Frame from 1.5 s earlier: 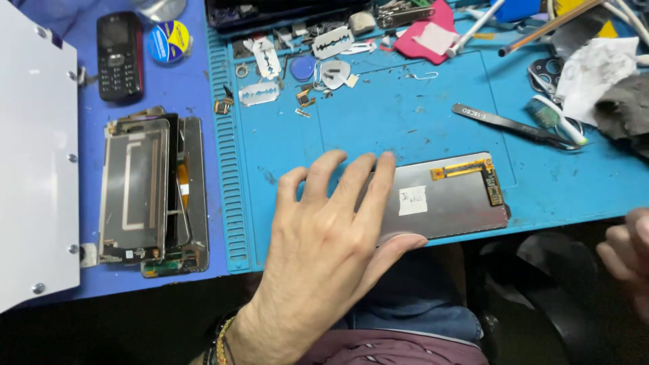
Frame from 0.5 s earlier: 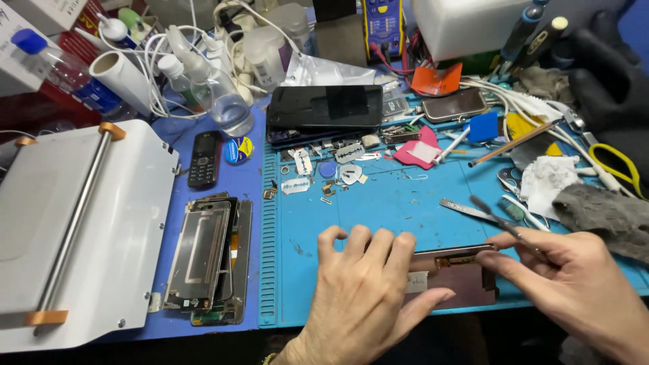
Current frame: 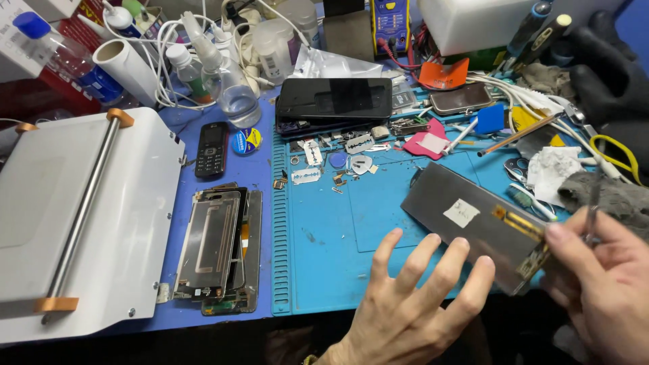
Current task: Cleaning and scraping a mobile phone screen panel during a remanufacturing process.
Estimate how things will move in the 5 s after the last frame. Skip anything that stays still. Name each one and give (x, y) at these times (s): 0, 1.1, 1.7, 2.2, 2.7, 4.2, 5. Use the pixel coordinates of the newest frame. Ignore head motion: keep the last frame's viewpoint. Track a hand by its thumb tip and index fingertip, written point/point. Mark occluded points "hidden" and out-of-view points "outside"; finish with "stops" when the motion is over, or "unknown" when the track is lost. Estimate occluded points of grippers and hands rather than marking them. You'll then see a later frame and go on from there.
phone screen panel with silver back and orange flex cable: (477, 225) (404, 305) (387, 293) (392, 294) (407, 297) (395, 293) (391, 293)
metal scalpel scraper: (592, 213) (596, 326) (500, 242) (469, 251) hidden (493, 266) (465, 258)
left hand: (475, 289)/(485, 264) (422, 340)/(438, 324) (406, 292)/(406, 284) (416, 291)/(406, 279) (417, 322)/(418, 280) (410, 297)/(410, 280) (404, 293)/(409, 282)
right hand: (555, 228)/(562, 252) (568, 300)/(589, 330) (517, 236)/(511, 243) (491, 268)/(476, 243) unknown

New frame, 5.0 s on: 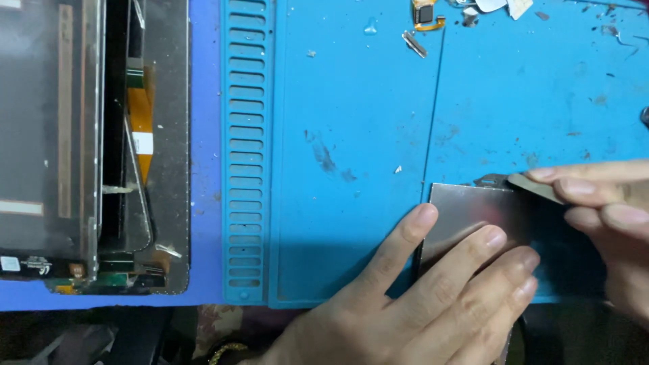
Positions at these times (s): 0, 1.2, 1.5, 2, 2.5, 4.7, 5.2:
metal scalpel scraper: (563, 199) (565, 199) (561, 196) (565, 198) (566, 198) outside outside
right hand: (594, 219)/(581, 204) (593, 221)/(599, 206) (587, 223)/(603, 212) (592, 211)/(590, 207) (590, 219)/(583, 206) (644, 283)/outside outside

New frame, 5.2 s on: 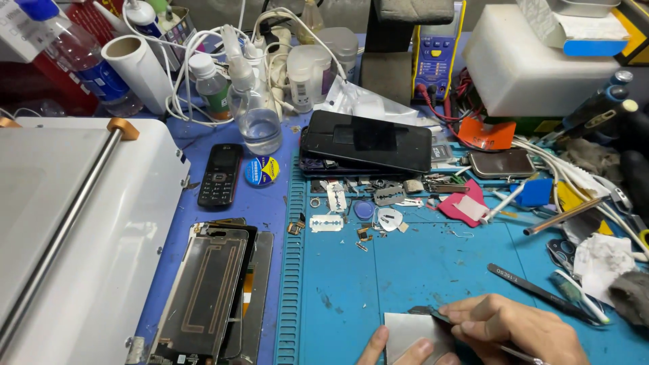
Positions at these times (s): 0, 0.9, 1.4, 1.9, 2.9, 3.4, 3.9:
metal scalpel scraper: (487, 340) (497, 293) (512, 313) (503, 317) (486, 312) stops
right hand: (460, 333)/(466, 340) (482, 284)/(487, 289) (510, 306)/(505, 324) (517, 321)/(503, 322) (484, 310)/(476, 316) (477, 306)/(474, 314) (483, 309)/(477, 314)

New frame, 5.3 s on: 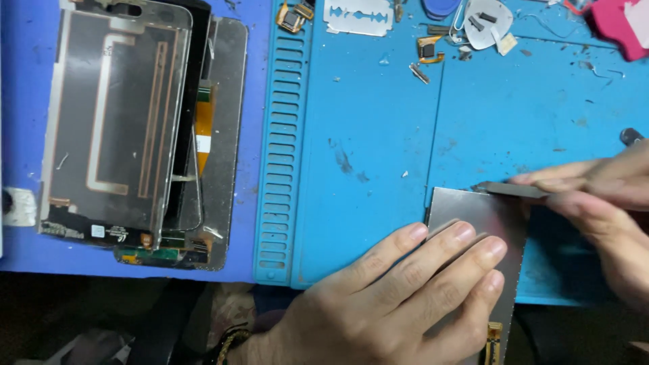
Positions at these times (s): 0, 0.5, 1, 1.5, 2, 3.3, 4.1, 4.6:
metal scalpel scraper: (560, 196) (576, 199) (580, 195) (576, 212) (574, 210) stops
right hand: (556, 193)/(535, 198) (570, 197)/(535, 193) (571, 191)/(542, 195) (569, 210)/(542, 209) (566, 210)/(554, 205) (553, 207)/(538, 202) (554, 206)/(534, 202) (556, 200)/(539, 202)

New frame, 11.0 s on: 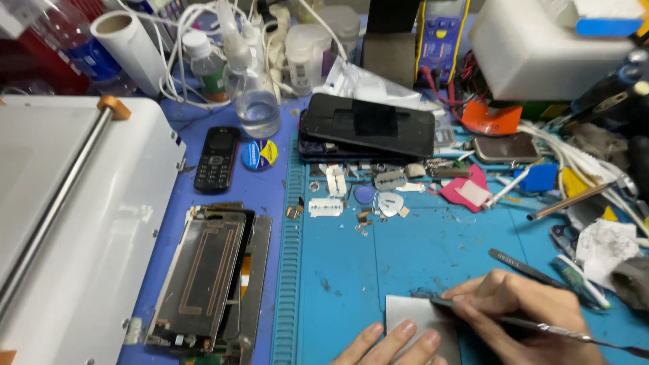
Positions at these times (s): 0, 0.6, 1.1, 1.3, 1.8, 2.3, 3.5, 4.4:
phone screen panel with silver back and orange flex cable: (423, 347) (408, 360) stops
metal scalpel scraper: (522, 323) (506, 307) (502, 310) (505, 314) (501, 314) (507, 314) (502, 311) (487, 307)
left hand: outside/(442, 357) (418, 363)/(421, 356) (418, 359)/(417, 355) stops
right hand: (458, 302)/(481, 319) (470, 284)/(469, 308) (462, 297)/(453, 294) (495, 313)/(475, 310) (488, 316)/(471, 310) (481, 300)/(475, 311) (471, 299)/(463, 305) (471, 297)/(462, 309)

